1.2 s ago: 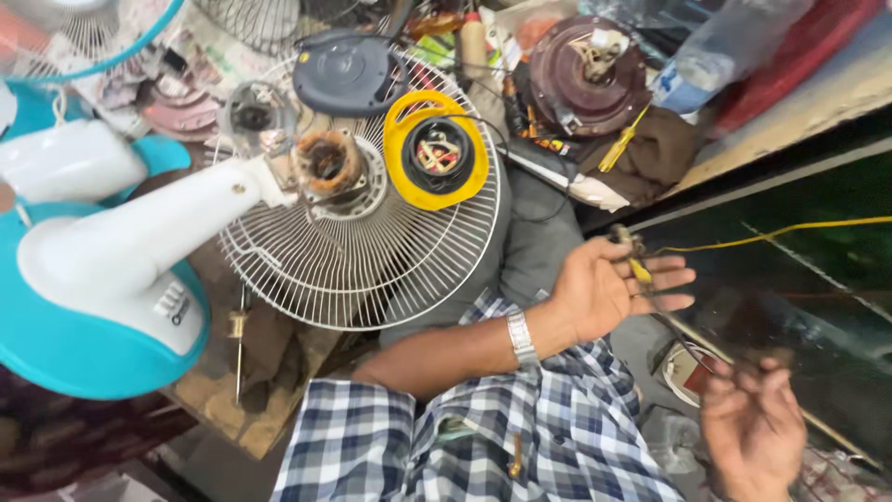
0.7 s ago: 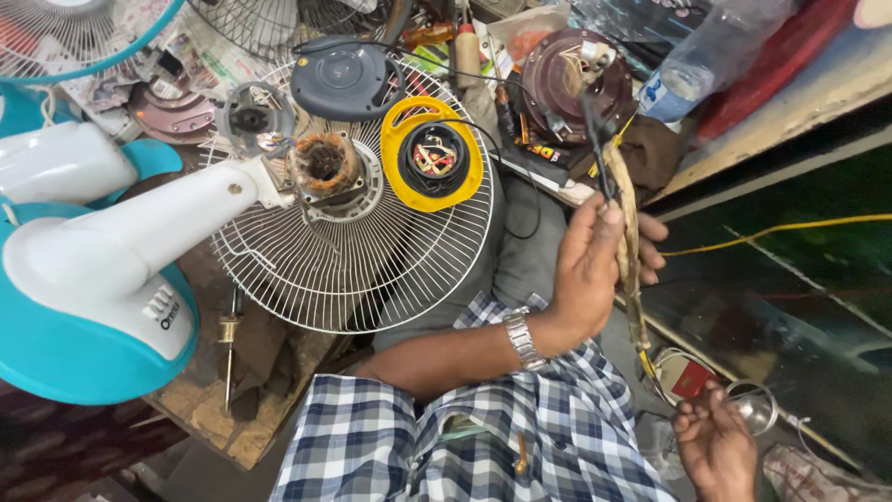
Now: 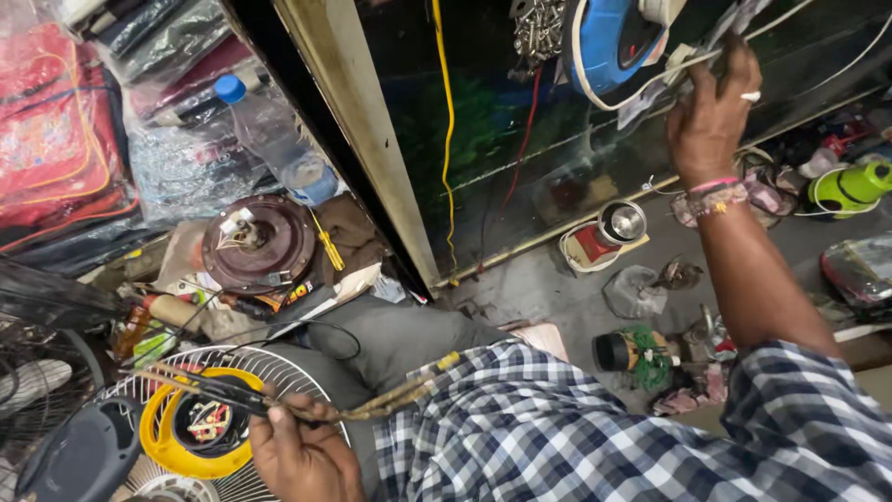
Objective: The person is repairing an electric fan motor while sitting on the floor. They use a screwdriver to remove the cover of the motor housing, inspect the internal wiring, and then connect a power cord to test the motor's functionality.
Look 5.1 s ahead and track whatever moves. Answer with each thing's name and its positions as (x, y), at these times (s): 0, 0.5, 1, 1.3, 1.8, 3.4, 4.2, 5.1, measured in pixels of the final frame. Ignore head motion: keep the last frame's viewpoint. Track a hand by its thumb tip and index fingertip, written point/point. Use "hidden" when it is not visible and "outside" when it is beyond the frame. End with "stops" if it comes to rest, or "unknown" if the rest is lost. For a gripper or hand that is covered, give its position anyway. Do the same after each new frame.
black test probe with taped lead: (268, 407) (266, 407) (262, 403) (254, 397) (252, 404) (323, 414) (311, 414) outside
black test probe with cloth-wrapped lead: (279, 402) (277, 401) (274, 397) (269, 391) (265, 398) (331, 411) (285, 387) (397, 268)
white power cord with plug: (690, 61) (720, 117) (712, 105) (694, 144) (676, 128) hidden hidden hidden
left hand: (274, 411)/(271, 391) (268, 408)/(269, 387) (264, 407)/(266, 385) (263, 406)/(264, 384) (257, 409)/(259, 387) (293, 399)/(300, 388) (332, 425)/(315, 416) outside
right hand: (693, 112)/(691, 76) (708, 135)/(718, 115) (712, 125)/(732, 87) (697, 122)/(702, 87) (676, 116)/(682, 96) (623, 165)/(635, 123) (336, 426)/(304, 410) (402, 289)/(405, 270)

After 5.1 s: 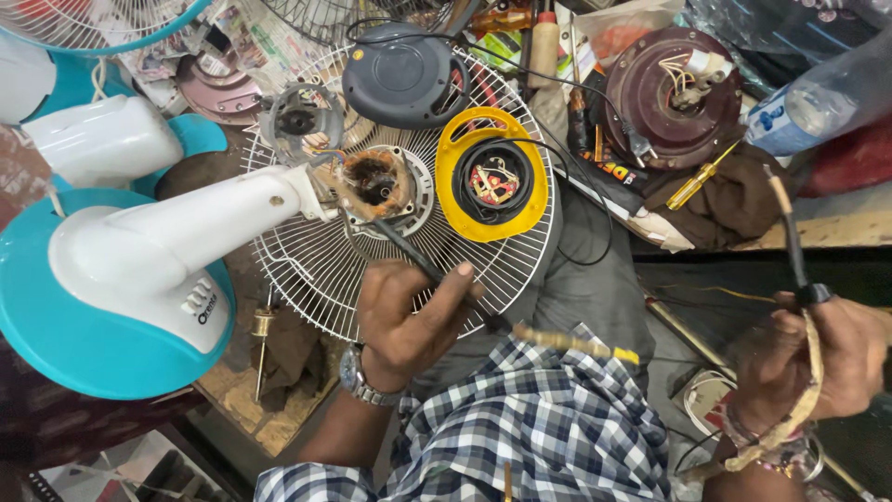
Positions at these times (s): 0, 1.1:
black test probe with cloth-wrapped lead: (808, 300) (705, 260)
left hand: (478, 287)/(466, 263) (484, 278)/(482, 248)
right hand: (787, 324)/(802, 306) (695, 245)/(706, 229)

